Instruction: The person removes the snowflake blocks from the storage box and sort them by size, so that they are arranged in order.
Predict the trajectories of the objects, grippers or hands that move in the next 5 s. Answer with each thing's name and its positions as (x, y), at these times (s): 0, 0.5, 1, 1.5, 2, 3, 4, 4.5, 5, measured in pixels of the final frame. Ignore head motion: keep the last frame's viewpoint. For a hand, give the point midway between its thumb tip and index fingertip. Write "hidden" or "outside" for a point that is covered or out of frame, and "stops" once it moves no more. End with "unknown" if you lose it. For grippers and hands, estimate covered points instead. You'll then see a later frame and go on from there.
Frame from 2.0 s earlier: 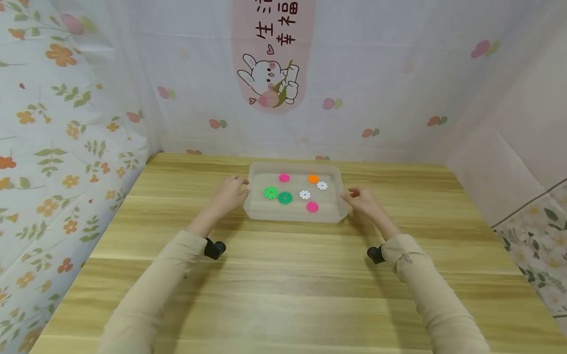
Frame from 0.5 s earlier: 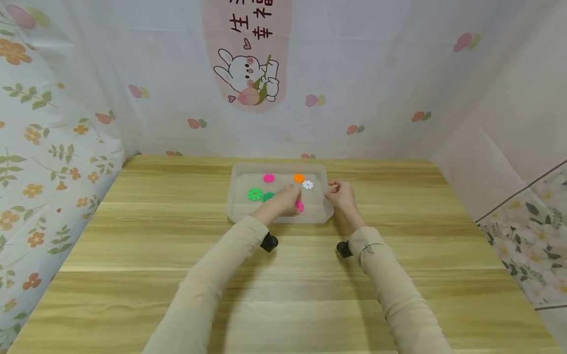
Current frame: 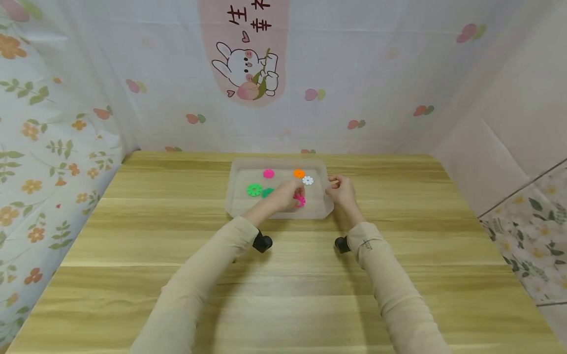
pink snowflake block: (300, 201) (307, 209) (323, 247) stops
white snowflake block: (290, 191) (290, 191) (290, 191) (290, 191) (290, 191) (292, 190) (304, 216) (309, 248) (308, 249)
left hand: (304, 201) (312, 211) (328, 248) (329, 239) (305, 191) (296, 192) (308, 217) (314, 248) (315, 243)

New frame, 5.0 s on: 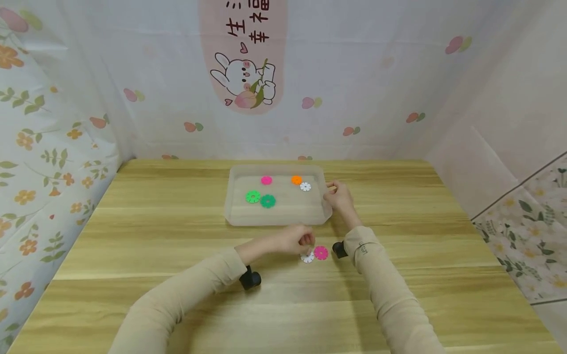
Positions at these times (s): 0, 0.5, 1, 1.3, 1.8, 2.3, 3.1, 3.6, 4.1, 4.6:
white snowflake block: (306, 186) (306, 186) (306, 186) (307, 186) (306, 187) (308, 188) (297, 224) (292, 254) stops
left hand: (314, 248) (311, 203) (310, 184) (307, 188) (306, 188) (310, 185) (298, 222) (294, 252) (295, 252) (305, 219)

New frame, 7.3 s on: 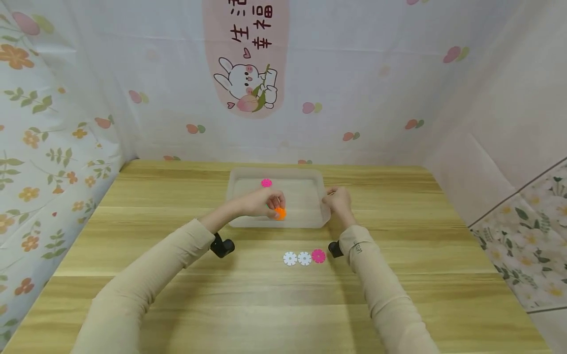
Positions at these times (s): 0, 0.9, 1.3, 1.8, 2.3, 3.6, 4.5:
orange snowflake block: (280, 213) (276, 258) stops
pink snowflake block: (267, 183) (267, 183) (267, 183) (267, 183) (267, 182) (273, 192) (258, 258)
left hand: (283, 215) (278, 258) (281, 248) (274, 197) (268, 188) (274, 193) (261, 257)

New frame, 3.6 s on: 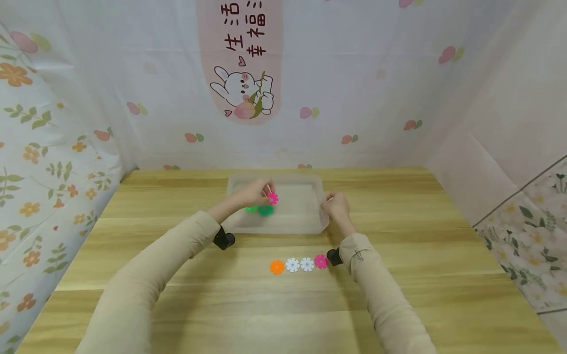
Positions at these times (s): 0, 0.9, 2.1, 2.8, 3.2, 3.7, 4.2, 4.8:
pink snowflake block: (273, 198) (260, 265) stops
dark green snowflake block: (266, 209) (266, 209) (268, 208) (269, 210) (266, 210) (251, 238) (238, 272) (239, 271)
left hand: (274, 199) (264, 264) (273, 208) (271, 211) (269, 208) (254, 236) (242, 269) (252, 247)

